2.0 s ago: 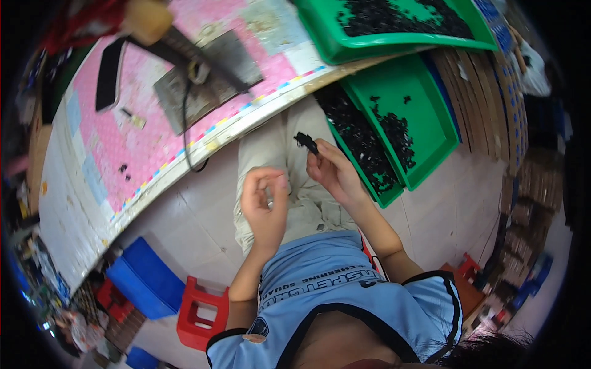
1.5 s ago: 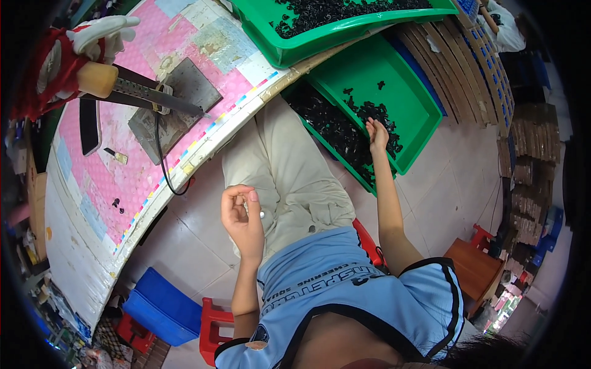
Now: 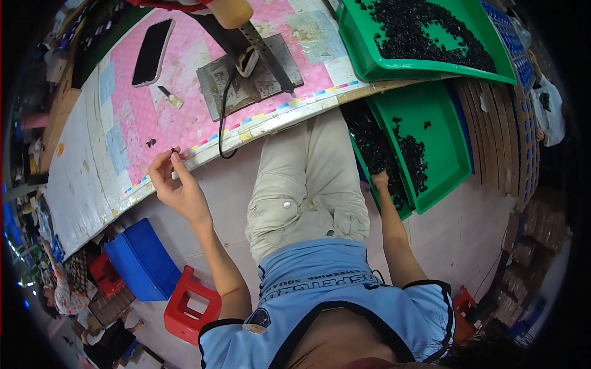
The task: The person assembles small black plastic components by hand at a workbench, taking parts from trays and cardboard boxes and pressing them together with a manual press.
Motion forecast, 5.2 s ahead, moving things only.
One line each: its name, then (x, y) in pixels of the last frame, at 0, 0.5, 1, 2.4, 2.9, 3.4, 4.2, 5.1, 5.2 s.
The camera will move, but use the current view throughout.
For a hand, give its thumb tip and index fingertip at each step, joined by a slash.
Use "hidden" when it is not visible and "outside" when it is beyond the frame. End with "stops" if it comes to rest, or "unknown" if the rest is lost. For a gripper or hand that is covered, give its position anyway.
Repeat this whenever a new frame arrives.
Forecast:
curved black plastic bracket: hidden hidden (384, 175) (338, 179) (348, 184) (352, 185) (355, 174) stops
tiny black plastic insert: (175, 149) (224, 151) (235, 158) (322, 183) (347, 200) (352, 204) (341, 192) (340, 183) (340, 183)
left hand: (175, 155)/(172, 151) (223, 156)/(217, 152) (234, 162)/(228, 158) (321, 185)/(316, 176) (345, 205)/(342, 196) (350, 209)/(348, 201) (341, 197)/(338, 189) (337, 190)/(334, 181) (338, 191)/(335, 180)
right hand: (374, 176)/(382, 171) (377, 185)/(383, 185) (379, 178)/(383, 178) (345, 180)/(347, 166) (349, 180)/(353, 173) (356, 183)/(355, 177) (366, 178)/(353, 178) (359, 180)/(357, 177) (359, 180)/(357, 177)

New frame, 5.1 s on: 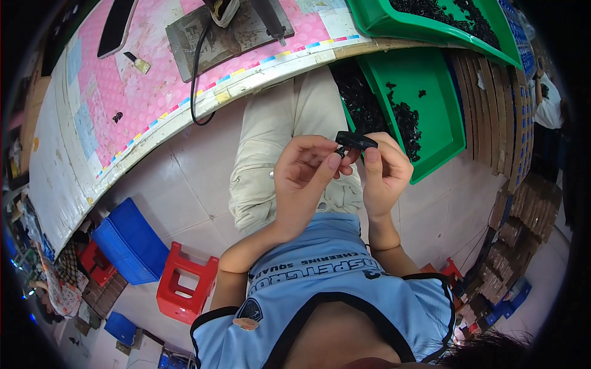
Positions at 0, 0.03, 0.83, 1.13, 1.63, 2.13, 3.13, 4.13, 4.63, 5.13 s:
curved black plastic bracket: (356, 140) (356, 140) (357, 142) (355, 143) (352, 142) (347, 143) (342, 144) (342, 148) (342, 149) (339, 154)
tiny black plastic insert: (341, 151) (341, 151) (339, 151) (339, 151) (335, 151) (330, 149) (324, 157) (329, 164) stops
left hand: (335, 159)/(331, 148) (336, 160)/(333, 147) (337, 160)/(330, 146) (336, 160)/(331, 147) (331, 158)/(325, 146) (324, 156)/(321, 144) (321, 164)/(314, 150) (323, 171)/(320, 156) stops
right hand: (361, 148)/(358, 144) (362, 148)/(358, 144) (369, 149)/(357, 148) (358, 152)/(356, 145) (351, 155)/(352, 146) (346, 156)/(350, 150) (346, 157)/(343, 149) (343, 161)/(344, 150) (342, 163)/(343, 151) (339, 165)/(343, 153)

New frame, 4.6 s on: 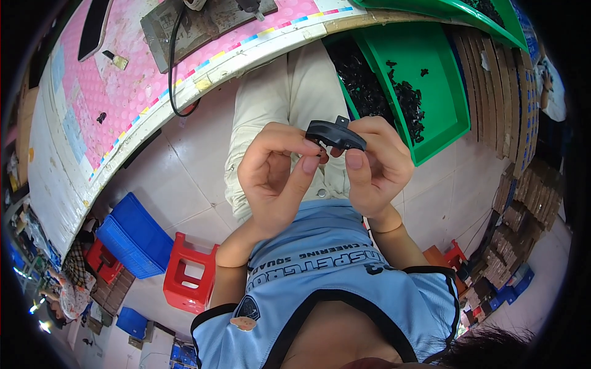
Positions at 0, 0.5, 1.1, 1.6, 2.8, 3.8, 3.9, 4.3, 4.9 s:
curved black plastic bracket: (336, 135) (333, 140) (333, 136) (324, 128) (289, 77) (275, 28) stops
left hand: (314, 160)/(309, 145) (312, 161)/(307, 143) (317, 154)/(301, 121) (319, 155)/(299, 127) (277, 89)/(278, 80) (267, 68)/(266, 37) (265, 67)/(265, 36) (265, 69)/(267, 36) (263, 74)/(271, 36)
right hand: (337, 151)/(338, 137) (334, 153)/(337, 139) (345, 147)/(331, 142) (347, 123)/(332, 122) (312, 85)/(312, 73) (308, 35)/(299, 20) stops

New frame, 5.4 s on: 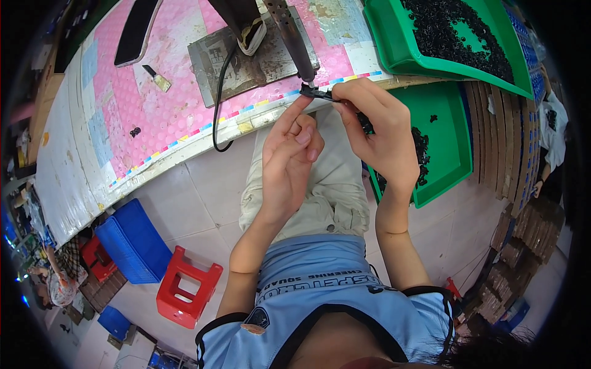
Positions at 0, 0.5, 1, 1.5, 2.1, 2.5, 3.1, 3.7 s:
curved black plastic bracket: (317, 93) (333, 129) hidden hidden hidden hidden hidden hidden
curved black plastic bracket: hidden hidden hidden hidden hidden hidden (374, 127) (368, 180)
tiny black plastic insert: (133, 134) (133, 134) (133, 134) (133, 134) (133, 134) (133, 134) (125, 142) (348, 198)
left hand: (305, 135)/(310, 98) (315, 159)/(321, 127) (327, 176)/(333, 158) (325, 175)/(333, 164) (255, 174)/(259, 160) (136, 139)/(127, 132) (131, 142)/(127, 138) (345, 201)/(341, 185)
right hand: (347, 106)/(341, 93) (355, 141)/(352, 129) (396, 129)/(400, 126) (390, 153)/(392, 152) (377, 156)/(381, 159) (377, 155)/(382, 156) (374, 131)/(370, 130) (378, 185)/(359, 175)

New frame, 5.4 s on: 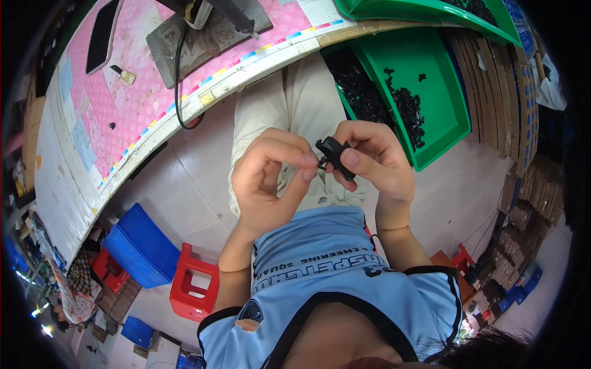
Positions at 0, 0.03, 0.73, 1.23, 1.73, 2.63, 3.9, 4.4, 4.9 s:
curved black plastic bracket: (336, 157) (337, 159) (334, 164) (329, 162) (320, 160) (296, 103) (274, 47) stops
tiny black plastic insert: (322, 164) (323, 166) (318, 174) (316, 170) (313, 174) (287, 113) hidden hidden hidden
left hand: (313, 168)/(304, 156) (313, 170)/(305, 159) (312, 182)/(302, 170) (311, 168)/(302, 134) (311, 183)/(306, 147) (286, 119)/(274, 109) (267, 84)/(268, 56) (262, 83)/(268, 54) (261, 83)/(270, 52)
right hand: (344, 153)/(336, 164) (345, 154)/(338, 164) (341, 167)/(337, 169) (334, 169)/(331, 168) (338, 160)/(339, 154) (314, 104)/(311, 102) (300, 49)/(297, 39) stops

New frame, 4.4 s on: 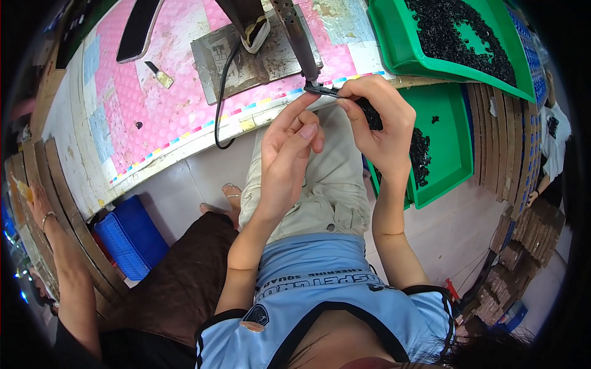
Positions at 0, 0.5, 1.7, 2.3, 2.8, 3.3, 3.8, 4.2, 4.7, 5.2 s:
curved black plastic bracket: (322, 90) (323, 90) (327, 141) hidden hidden hidden hidden hidden hidden hidden
curved black plastic bracket: hidden hidden hidden hidden hidden hidden hidden hidden (355, 134) (344, 199)
tiny black plastic insert: (139, 125) (139, 125) (139, 125) (139, 125) (139, 125) (151, 122) hidden hidden hidden (345, 262)
left hand: (311, 126)/(316, 95) (311, 128)/(319, 94) (313, 159)/(320, 140) (200, 160)/(196, 149) (141, 128)/(130, 124) (151, 127)/(148, 123) (172, 138)/(169, 132) (169, 188)/(162, 182) (310, 255)/(311, 264) (332, 254)/(329, 256)
right hand: (345, 99)/(348, 91) (344, 97)/(350, 90) (346, 151)/(349, 144) (419, 149)/(420, 152) (378, 159)/(393, 159) (375, 167)/(382, 168) (374, 170)/(382, 171) (377, 157)/(381, 159) (362, 136)/(354, 132) (352, 199)/(333, 195)

